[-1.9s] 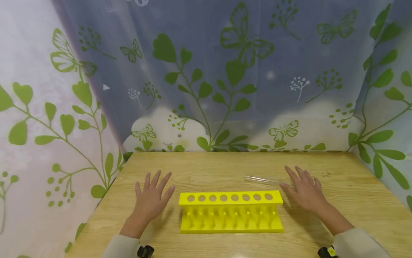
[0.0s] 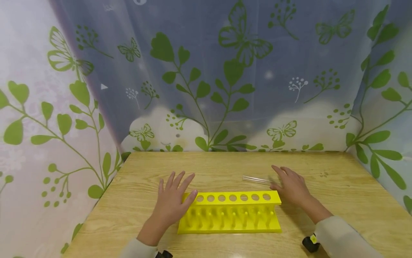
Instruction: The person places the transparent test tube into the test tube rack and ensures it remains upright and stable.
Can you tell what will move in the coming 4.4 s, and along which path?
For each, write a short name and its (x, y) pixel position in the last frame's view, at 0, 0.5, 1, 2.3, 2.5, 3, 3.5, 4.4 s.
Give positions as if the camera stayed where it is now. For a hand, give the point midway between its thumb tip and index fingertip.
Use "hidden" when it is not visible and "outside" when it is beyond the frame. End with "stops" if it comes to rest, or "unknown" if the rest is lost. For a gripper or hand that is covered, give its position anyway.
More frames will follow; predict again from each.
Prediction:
transparent test tube: (261, 180) (261, 180) (261, 180) (262, 180) (262, 180) (261, 179) (262, 173) (262, 160)
left hand: (196, 180) (201, 185) (205, 189) (210, 193) stops
right hand: (268, 173) (268, 176) (270, 177) (270, 182) (270, 182) (270, 180) (270, 174) (269, 165)

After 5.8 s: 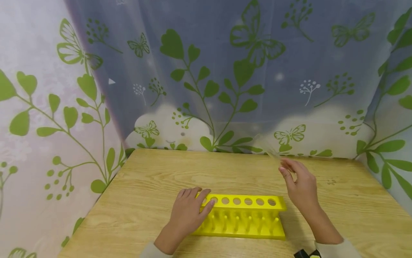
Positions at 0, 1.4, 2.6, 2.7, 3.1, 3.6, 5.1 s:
transparent test tube: (272, 154) (282, 153) (281, 158) (280, 159) (278, 164) (281, 168) (277, 173)
right hand: (276, 162) (276, 164) (274, 167) (273, 167) (272, 172) (274, 177) (270, 181)

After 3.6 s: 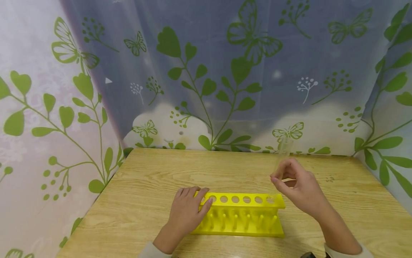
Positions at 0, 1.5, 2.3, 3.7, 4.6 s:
transparent test tube: (279, 166) (275, 171) (274, 172) (270, 176) (268, 178)
right hand: (272, 175) (268, 179) (267, 179) (265, 178) (263, 180)

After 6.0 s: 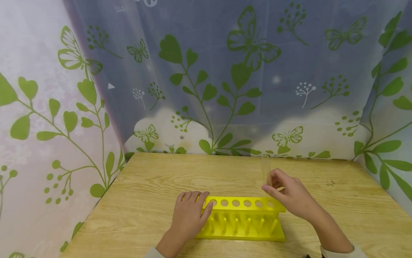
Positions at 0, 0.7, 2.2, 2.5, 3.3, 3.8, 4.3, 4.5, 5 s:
transparent test tube: (267, 181) (267, 183) (270, 190) (270, 191) (271, 193) stops
right hand: (263, 184) (262, 184) (265, 190) (265, 191) stops

